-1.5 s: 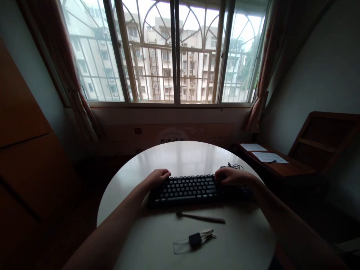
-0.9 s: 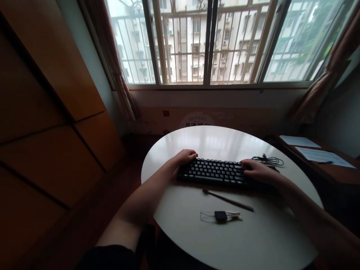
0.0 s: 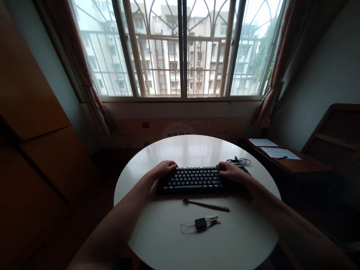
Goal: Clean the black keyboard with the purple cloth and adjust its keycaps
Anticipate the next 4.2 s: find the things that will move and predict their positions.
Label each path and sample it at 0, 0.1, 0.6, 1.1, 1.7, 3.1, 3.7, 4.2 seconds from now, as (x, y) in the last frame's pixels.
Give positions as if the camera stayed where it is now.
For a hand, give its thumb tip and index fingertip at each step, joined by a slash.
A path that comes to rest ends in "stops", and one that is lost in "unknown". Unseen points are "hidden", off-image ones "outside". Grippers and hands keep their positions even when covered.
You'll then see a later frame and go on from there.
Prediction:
purple cloth: (226, 182) (227, 181) (245, 174) (231, 177) (228, 178) stops
right hand: (221, 174)/(220, 172) (223, 171)/(222, 170) (241, 165)/(240, 165) (229, 171)/(231, 171) (228, 175)/(226, 176) stops

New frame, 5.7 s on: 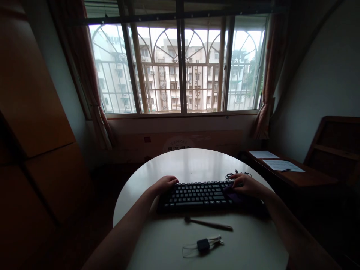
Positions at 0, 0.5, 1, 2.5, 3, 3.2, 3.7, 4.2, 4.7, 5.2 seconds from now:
right hand: (234, 190)/(233, 190) (234, 191)/(234, 190) (234, 191)/(233, 189) (234, 191)/(229, 185) (232, 190)/(225, 179) stops

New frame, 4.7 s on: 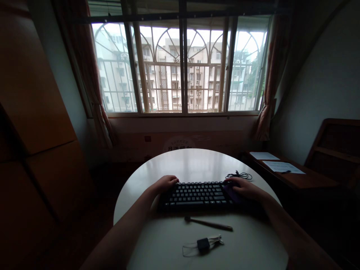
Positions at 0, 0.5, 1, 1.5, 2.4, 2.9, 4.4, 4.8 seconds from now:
right hand: (234, 188)/(224, 181) (232, 187)/(227, 181) (232, 187)/(229, 184) (232, 187)/(229, 184) (233, 187)/(229, 185) (233, 187)/(229, 185) (234, 180)/(232, 178) (234, 180)/(232, 179)

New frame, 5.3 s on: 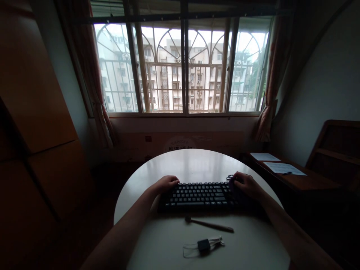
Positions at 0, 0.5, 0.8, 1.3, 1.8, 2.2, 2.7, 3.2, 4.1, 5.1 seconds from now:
right hand: (235, 181)/(233, 180) (235, 182)/(233, 181) (235, 182)/(233, 181) (235, 182)/(232, 181) (235, 182)/(232, 181) (235, 182)/(233, 181) (235, 182)/(232, 181) (235, 181)/(233, 181) (234, 185)/(232, 183) (231, 188)/(233, 188)

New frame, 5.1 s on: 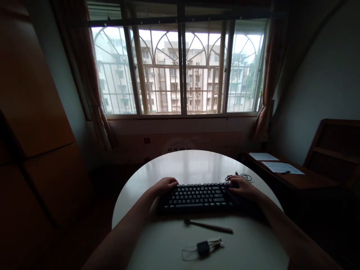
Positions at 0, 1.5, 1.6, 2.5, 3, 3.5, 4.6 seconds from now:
right hand: (230, 189)/(232, 189) (240, 184)/(241, 184) (238, 186)/(237, 185) (236, 191)/(234, 189) stops

